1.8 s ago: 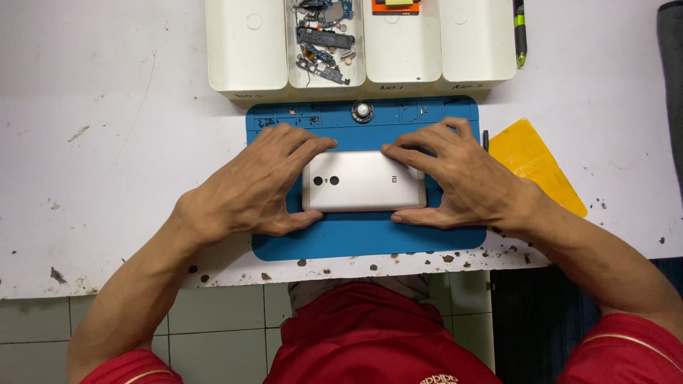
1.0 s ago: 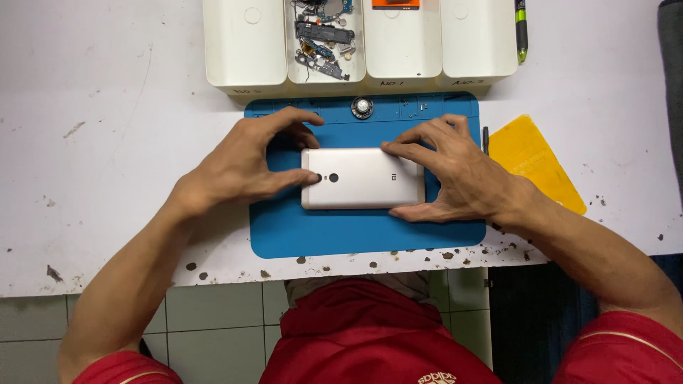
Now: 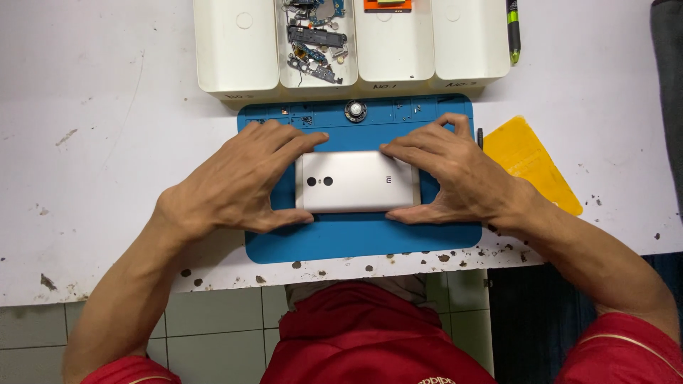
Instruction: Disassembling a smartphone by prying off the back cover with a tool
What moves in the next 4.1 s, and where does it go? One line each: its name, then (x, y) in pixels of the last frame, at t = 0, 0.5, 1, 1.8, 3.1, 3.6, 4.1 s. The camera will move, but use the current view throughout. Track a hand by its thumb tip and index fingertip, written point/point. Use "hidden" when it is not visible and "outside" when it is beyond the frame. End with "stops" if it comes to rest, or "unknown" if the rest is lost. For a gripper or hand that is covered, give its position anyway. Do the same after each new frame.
gold phone back cover: (357, 181) (360, 180) (361, 180) (361, 180) (364, 155) (362, 140) (366, 130)
left hand: (312, 222)/(324, 138) (309, 221)/(313, 165) (310, 222)/(312, 168) (310, 218)/(311, 170) (299, 168)/(308, 149) (296, 146)/(311, 136) (308, 142)/(311, 114)
right hand: (390, 220)/(385, 149) (396, 216)/(385, 157) (403, 216)/(392, 158) (411, 221)/(395, 158) (424, 163)/(402, 140) (408, 144)/(400, 137) (424, 133)/(421, 129)

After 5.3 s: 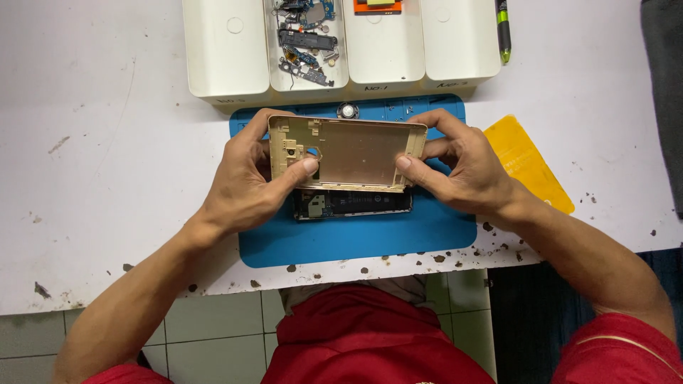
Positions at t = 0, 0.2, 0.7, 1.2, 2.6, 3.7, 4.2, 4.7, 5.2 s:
gold phone back cover: (348, 154) (349, 161) (346, 160) (350, 154) (379, 108) (369, 123) (370, 120) (368, 120) (363, 120)
left hand: (313, 163)/(308, 128) (316, 165)/(314, 122) (317, 148)/(307, 108) (253, 101)/(283, 86) (155, 52)/(167, 68) unknown
right hand: (404, 164)/(401, 129) (405, 177)/(399, 145) (400, 180)/(395, 150) (408, 172)/(404, 143) (428, 133)/(435, 107) (427, 150)/(426, 116) (424, 146)/(423, 114) (419, 143)/(424, 118) (411, 155)/(416, 127)

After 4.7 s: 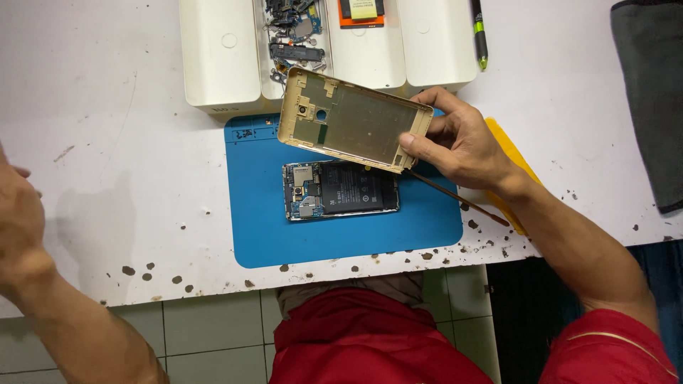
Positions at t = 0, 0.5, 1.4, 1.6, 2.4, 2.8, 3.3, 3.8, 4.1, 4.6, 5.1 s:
gold phone back cover: (354, 121) (349, 120) (348, 156) (347, 155) (341, 160) (343, 158) (343, 161) (349, 169) (360, 183) (365, 188) (365, 191)
left hand: outside/(30, 190) (275, 117)/(284, 78) (283, 116)/(300, 107) (277, 105)/(290, 122) (313, 137)/(309, 103) (299, 125)/(298, 74) (324, 142)/(323, 136) (330, 152)/(308, 82) (340, 166)/(337, 115) (344, 170)/(343, 119) (344, 174)/(343, 124)
right hand: (403, 140)/(408, 117) (395, 152)/(400, 126) (383, 177)/(373, 175) (380, 179)/(371, 175) (370, 189)/(369, 185) (373, 187)/(365, 181) (371, 188)/(369, 185) (375, 190)/(357, 146) (377, 162)/(373, 117) (370, 154)/(373, 119) (341, 151)/(354, 131)

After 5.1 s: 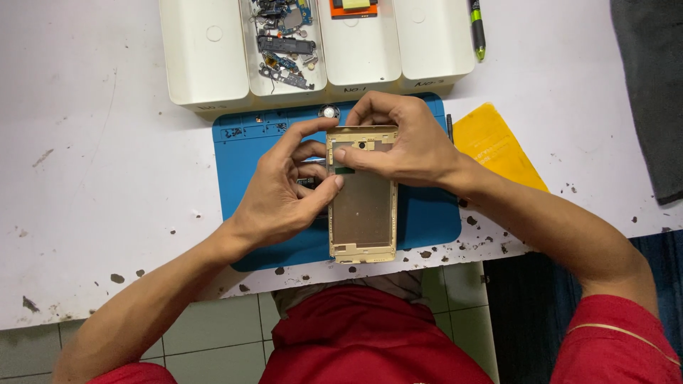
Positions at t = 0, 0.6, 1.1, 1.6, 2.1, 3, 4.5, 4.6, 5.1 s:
gold phone back cover: (362, 194) (356, 188) (355, 192) (349, 188) (347, 183) (349, 190) (354, 198) (356, 199) (347, 190)
thin metal pry tool: hidden (452, 193) (452, 193) (452, 193) (452, 193) (444, 133) (413, 129) (413, 127) (425, 120)
left hand: (341, 177)/(338, 125) (333, 166)/(326, 110) (333, 168)/(330, 114) (325, 165)/(324, 113) (321, 160)/(318, 109) (323, 163)/(326, 117) (329, 172)/(333, 119) (330, 175)/(336, 121) (323, 168)/(326, 113)
right hand: (336, 153)/(349, 132) (374, 114)/(361, 100) (372, 186)/(333, 124) (392, 152)/(382, 109) (446, 142)/(455, 145) (436, 143)/(427, 127) (389, 135)/(372, 123) (390, 135)/(373, 121) (403, 118)/(391, 115)

